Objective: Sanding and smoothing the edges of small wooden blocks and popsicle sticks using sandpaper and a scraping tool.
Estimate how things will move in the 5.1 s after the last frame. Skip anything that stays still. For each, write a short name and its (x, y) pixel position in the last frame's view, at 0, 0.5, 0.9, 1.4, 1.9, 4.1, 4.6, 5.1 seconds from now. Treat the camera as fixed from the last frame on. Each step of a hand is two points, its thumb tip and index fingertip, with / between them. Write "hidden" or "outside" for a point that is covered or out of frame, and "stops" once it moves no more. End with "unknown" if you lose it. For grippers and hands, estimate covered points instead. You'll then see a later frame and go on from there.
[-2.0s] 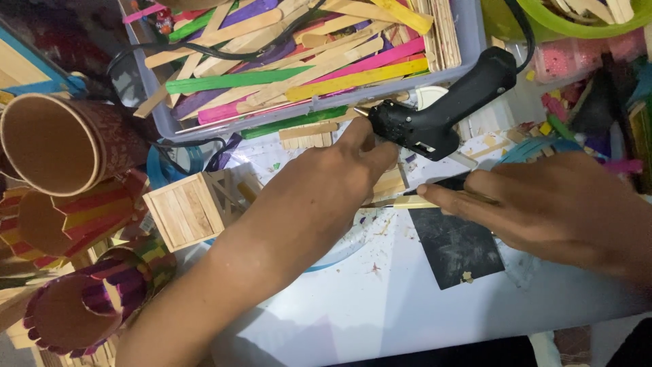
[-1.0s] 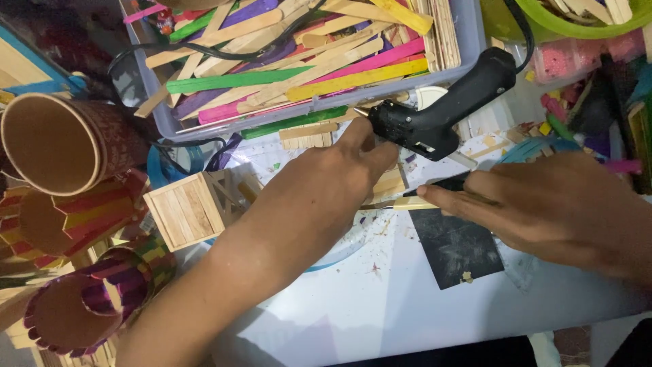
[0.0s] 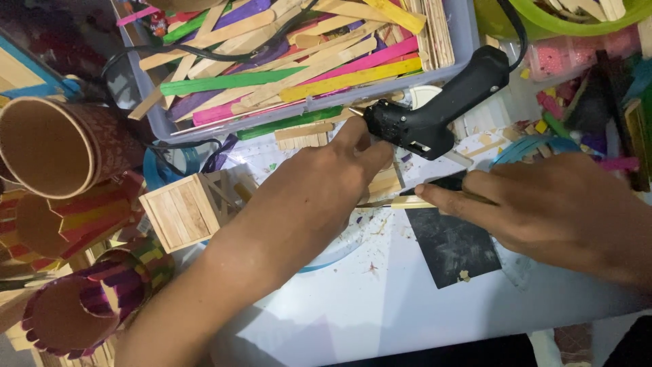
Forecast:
yellow and black utility knife: (438, 193) (442, 190) (438, 194) (436, 192) (437, 192) (491, 200) stops
left hand: (319, 184)/(368, 181) (312, 186)/(373, 175) (318, 186)/(371, 180) (319, 185)/(372, 177) (316, 188)/(367, 185) (339, 180)/(371, 173) (321, 178)/(367, 170) (330, 182)/(369, 175)
right hand: (499, 192)/(427, 193) (500, 205)/(436, 190) (489, 202)/(431, 195) (487, 194)/(428, 190) (496, 198)/(426, 191) unknown

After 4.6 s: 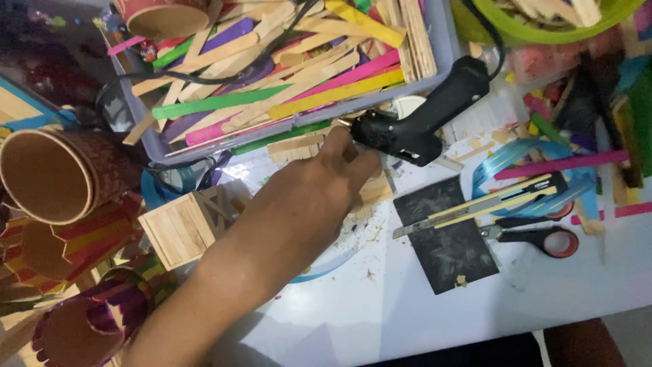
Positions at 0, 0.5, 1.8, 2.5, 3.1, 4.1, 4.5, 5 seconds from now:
yellow and black utility knife: (479, 206) (479, 206) (424, 206) stops
left hand: (315, 195)/(360, 185) (324, 198)/(363, 189) (318, 203)/(354, 195) stops

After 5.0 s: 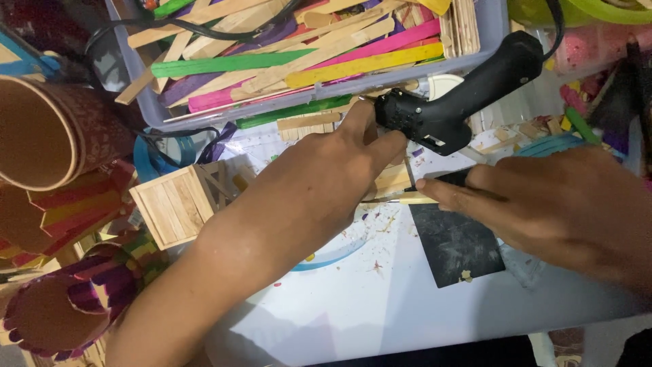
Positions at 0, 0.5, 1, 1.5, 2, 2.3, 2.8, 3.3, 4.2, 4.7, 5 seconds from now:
yellow and black utility knife: (441, 189) (441, 189) (444, 192) (447, 189) (505, 213) (523, 229) outside stops
flat wooden popsicle-stick block: (390, 177) (391, 178) (392, 178) (391, 177) (393, 183) (405, 182) (533, 170) (589, 227) (565, 249) (634, 265) outside
left hand: (323, 177)/(374, 174) (328, 176)/(371, 176) (325, 177)/(371, 176) (323, 178)/(368, 178) (370, 202)/(374, 181) (361, 198)/(386, 171) (586, 276)/(567, 137) outside/(589, 246) (607, 271)/(525, 225) (579, 243)/outside (639, 284)/outside
right hand: (493, 220)/(440, 191) (489, 208)/(430, 185) (493, 212)/(432, 188) (503, 229)/(442, 189) (532, 256)/(486, 203) (557, 247)/(498, 204) (570, 212)/(584, 150) outside (629, 294)/(607, 239) outside outside

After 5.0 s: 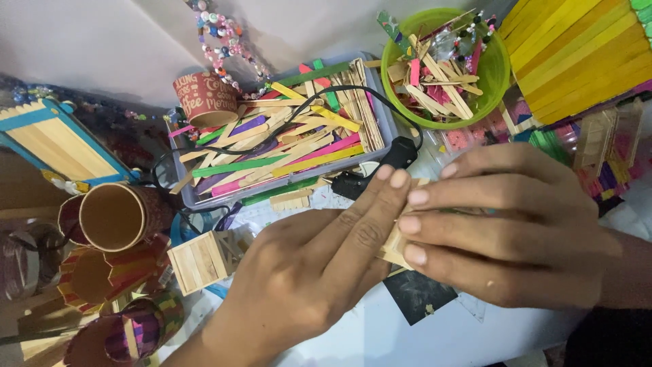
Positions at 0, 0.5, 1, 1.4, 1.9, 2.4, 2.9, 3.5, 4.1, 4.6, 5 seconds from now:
yellow and black utility knife: (399, 269) (399, 269) (399, 269) (399, 269) (399, 269) (399, 269) (399, 269) (399, 269) (416, 255) (511, 174) (512, 165)
flat wooden popsicle-stick block: (399, 232) (418, 227) (394, 209) (389, 204) (399, 210) (395, 239) (391, 230) (395, 239) (365, 274) (339, 237) (346, 239)
left hand: (397, 247)/(401, 186) (405, 242)/(411, 189) (387, 239)/(412, 187) (389, 228)/(407, 184) (381, 222)/(400, 179) (395, 252)/(408, 188) (402, 245)/(398, 185) (394, 247)/(399, 207) (357, 247)/(400, 248) (339, 216)/(357, 207) (347, 216)/(364, 204)
right hand: (419, 250)/(408, 254) (422, 254)/(438, 266) (408, 255)/(436, 257) (407, 215)/(408, 219) (433, 254)/(442, 236) (426, 241)/(427, 221) (412, 214)/(416, 220) (455, 200)/(444, 194) (431, 264)/(422, 247) (509, 197)/(506, 188) (545, 197)/(501, 125)

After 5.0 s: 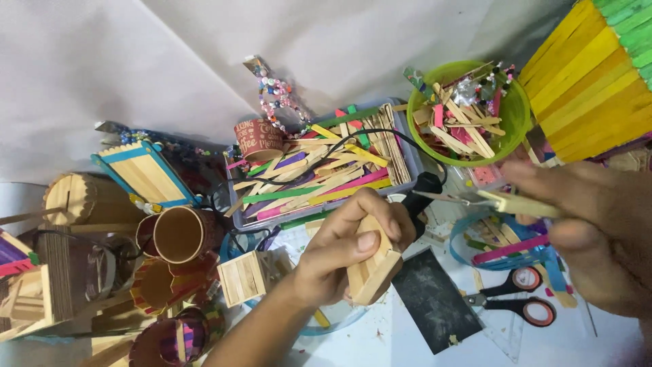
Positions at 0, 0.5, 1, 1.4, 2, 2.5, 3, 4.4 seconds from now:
yellow and black utility knife: (514, 204) (469, 256) (464, 259) (459, 259) (459, 265) (466, 258) (468, 270) (518, 227)
flat wooden popsicle-stick block: (372, 261) (370, 261) (365, 265) (363, 263) (365, 273) (358, 278) (365, 278) (367, 277)
left hand: (373, 242)/(389, 232) (371, 236)/(386, 237) (371, 243)/(378, 238) (365, 243)/(373, 236) (364, 251)/(369, 243) (356, 254)/(362, 247) (366, 255)/(372, 248) (369, 257)/(375, 249)
right hand: (558, 232)/(515, 166) (492, 276)/(453, 267) (498, 269)/(442, 273) (497, 267)/(448, 274) (488, 274)/(436, 268) (502, 265)/(454, 268) (461, 294)/(510, 273) (508, 244)/(516, 238)

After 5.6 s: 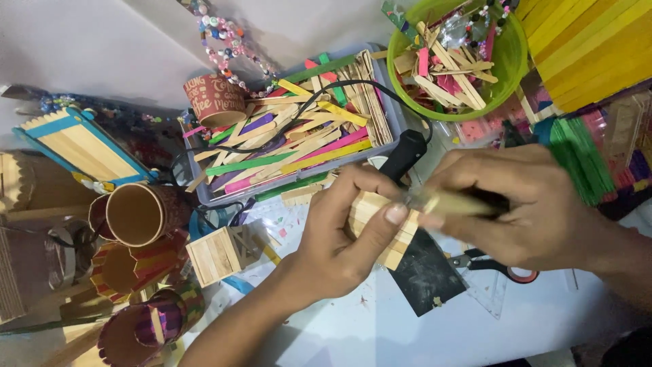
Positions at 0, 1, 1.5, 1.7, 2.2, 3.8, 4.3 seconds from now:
yellow and black utility knife: (458, 204) (377, 266) (377, 266) (377, 266) hidden hidden hidden
flat wooden popsicle-stick block: (385, 228) (235, 250) (311, 250) (351, 245) (363, 273) (369, 258) (365, 261)
black sandpaper sheet with green back: (424, 270) (406, 279) (417, 226) (510, 96) (385, 200) (391, 188) (375, 191)
left hand: (397, 207)/(396, 196) (281, 256)/(235, 222) (290, 210)/(319, 207) (333, 196)/(368, 202) (373, 211)/(407, 203) (383, 209)/(416, 180) (382, 187)/(404, 200)
right hand: (424, 222)/(431, 204) (397, 275)/(361, 249) (461, 227)/(437, 211) (561, 211)/(565, 139) (392, 253)/(383, 251) (421, 242)/(395, 239) (462, 183)/(412, 194)

